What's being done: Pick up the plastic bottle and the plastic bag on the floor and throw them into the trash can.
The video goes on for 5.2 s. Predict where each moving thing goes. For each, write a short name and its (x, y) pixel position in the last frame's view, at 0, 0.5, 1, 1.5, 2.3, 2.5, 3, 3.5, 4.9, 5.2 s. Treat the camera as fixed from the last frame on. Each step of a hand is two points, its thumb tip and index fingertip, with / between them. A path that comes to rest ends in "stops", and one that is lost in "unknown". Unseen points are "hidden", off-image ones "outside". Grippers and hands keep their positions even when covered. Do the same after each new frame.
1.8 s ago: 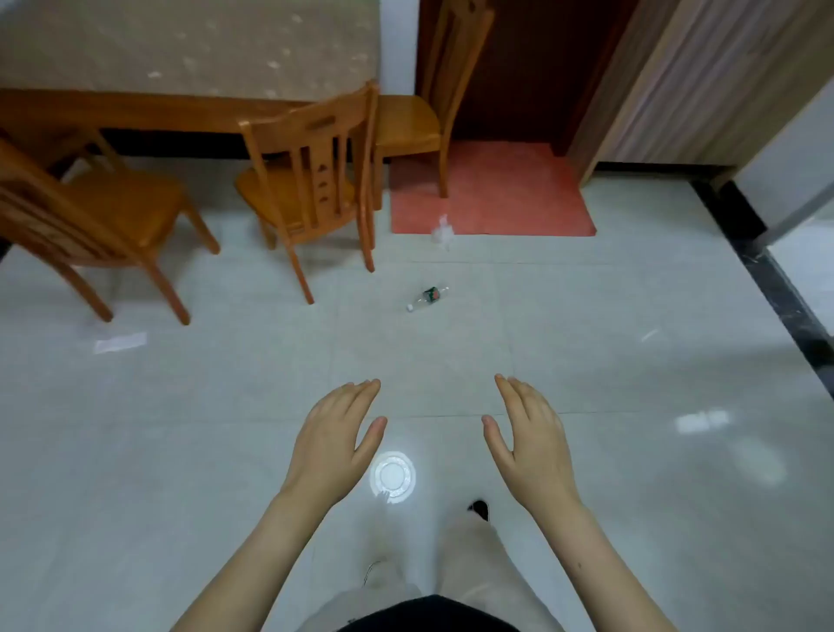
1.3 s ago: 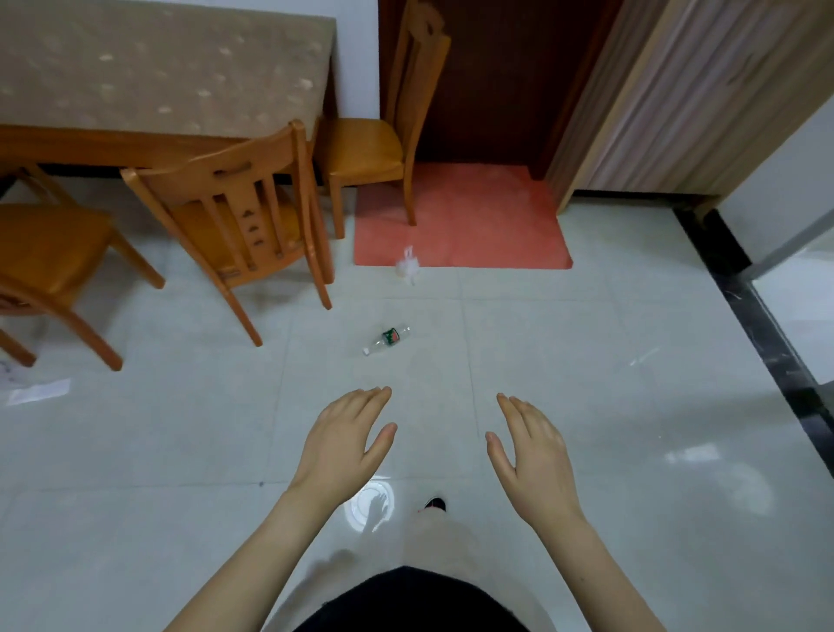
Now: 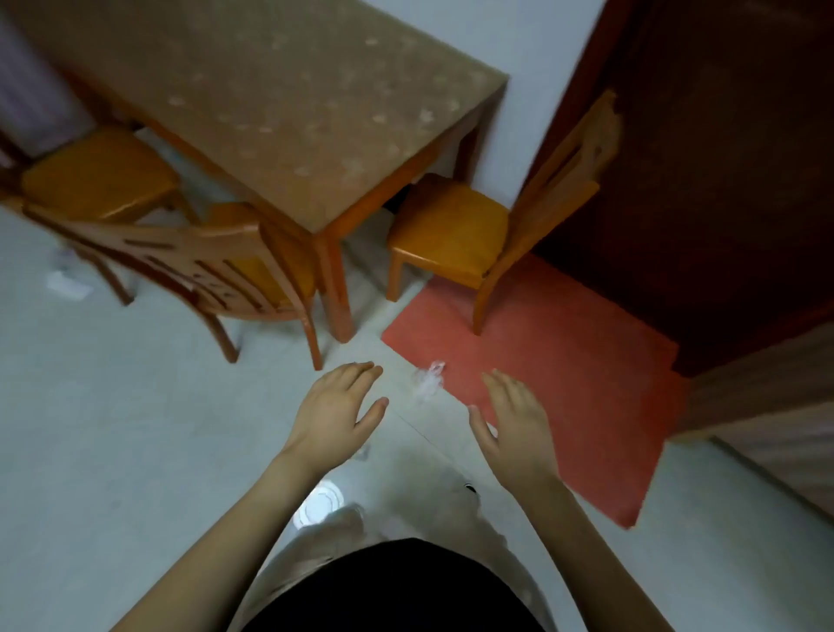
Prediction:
clear plastic bottle with green label: (334, 450) (334, 450) (334, 450) (334, 450) (334, 450) (338, 446) (342, 439) (320, 418) outside outside
crumpled clear plastic bag: (429, 382) (429, 382) (429, 382) (429, 382) (389, 394) (378, 398) (384, 396) (391, 366) outside outside
left hand: (383, 399)/(377, 376) (411, 395)/(393, 387) (376, 396)/(365, 392) (378, 408)/(372, 402) (358, 422)/(347, 415) (348, 439)/(325, 443) (357, 437)/(340, 441) (345, 416)/(330, 419) outside outside
right hand: (476, 406)/(482, 380) (494, 349)/(486, 328) (432, 367)/(430, 353) (418, 387)/(416, 372) (392, 395)/(383, 385) (382, 400)/(373, 390) (387, 399)/(378, 389) (394, 367)/(382, 355) outside outside

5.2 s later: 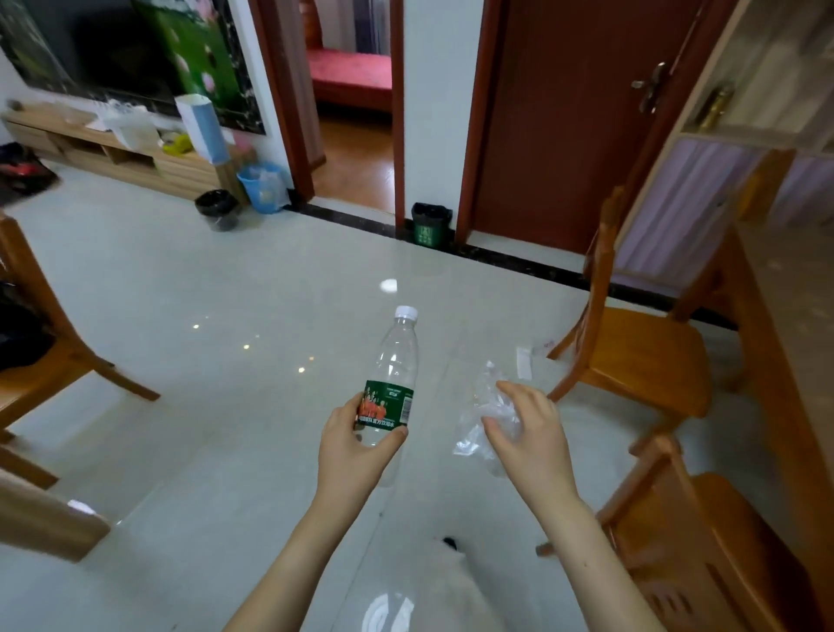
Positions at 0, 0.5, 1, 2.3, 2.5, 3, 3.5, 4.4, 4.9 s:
clear plastic bottle with green label: (388, 394) (410, 225) (403, 132) (415, 144) (418, 165) (428, 203) (431, 211) hidden hidden
crumpled clear plastic bag: (486, 421) (473, 238) (454, 146) (444, 133) (443, 154) (448, 193) (447, 197) (431, 204) (434, 205)
left hand: (409, 427)/(384, 395) (423, 242)/(412, 220) (410, 143)/(403, 126) (415, 145)/(409, 140) (418, 166)/(412, 162) (423, 204)/(422, 199) (424, 211)/(426, 205) (418, 214)/(416, 211) (419, 193)/(418, 193)
right hand: (486, 418)/(495, 385) (475, 243)/(477, 225) (455, 151)/(458, 139) (446, 137)/(449, 131) (445, 157)/(448, 152) (450, 196)/(452, 192) (449, 200)/(451, 196) (432, 208)/(435, 204) (432, 194)/(437, 191)

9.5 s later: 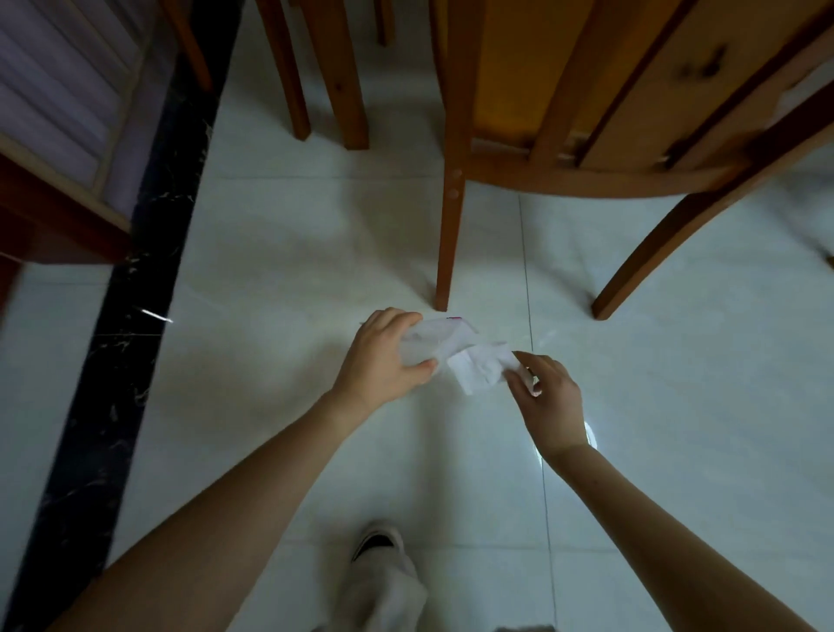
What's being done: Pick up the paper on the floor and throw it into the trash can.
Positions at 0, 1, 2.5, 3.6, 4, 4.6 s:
grayish piece of paper: (434, 340) hidden outside outside outside outside
white folded paper tissue: (487, 367) hidden outside outside outside outside

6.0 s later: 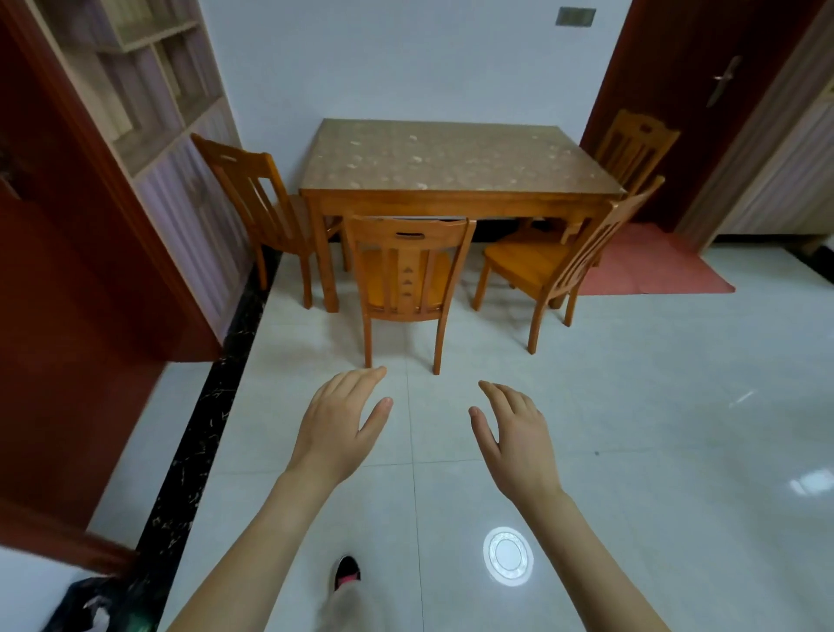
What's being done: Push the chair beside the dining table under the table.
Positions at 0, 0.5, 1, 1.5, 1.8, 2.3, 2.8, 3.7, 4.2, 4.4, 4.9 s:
wooden dining chair: (407, 280) (407, 280) (407, 280) (407, 280) (409, 296) (408, 287) (405, 265) (402, 239) (405, 231) (405, 229) (406, 224)
left hand: (387, 395)/(384, 372) (360, 292)/(361, 287) (371, 209)/(365, 195) (406, 208)/(395, 194) (408, 218)/(399, 217) (407, 213)/(394, 215) (402, 190)/(389, 194) (393, 167)/(382, 169) stops
right hand: (478, 406)/(483, 386) (429, 303)/(438, 296) (412, 226)/(428, 203) (423, 206)/(428, 191) (423, 214)/(424, 224) (422, 207)/(424, 218) (416, 189)/(417, 197) (406, 169)/(409, 173) stops

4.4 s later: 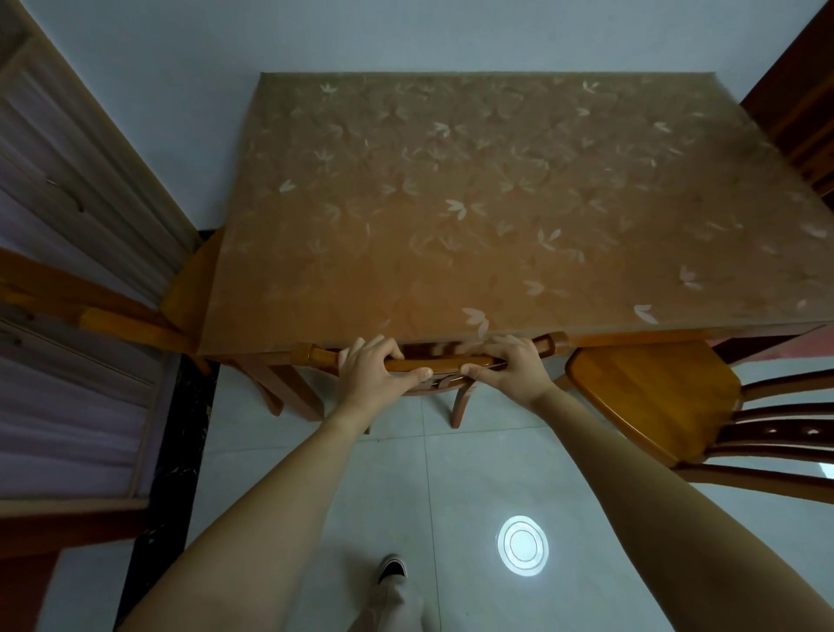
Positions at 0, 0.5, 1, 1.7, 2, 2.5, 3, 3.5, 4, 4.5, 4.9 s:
wooden dining chair: (697, 414) (697, 414) (697, 414) (697, 414) (697, 414) (697, 414) (697, 414) (697, 414) (697, 414) (697, 414) (714, 399)
left hand: (431, 365)/(399, 367) (432, 381)/(401, 382) (429, 390)/(398, 390) (418, 398)/(405, 379) (457, 425)/(450, 367) outside outside outside outside outside outside
right hand: (463, 361)/(465, 355) (463, 374)/(473, 377) (463, 386)/(467, 382) (467, 391)/(471, 373) (507, 436)/(521, 380) outside outside outside outside outside outside

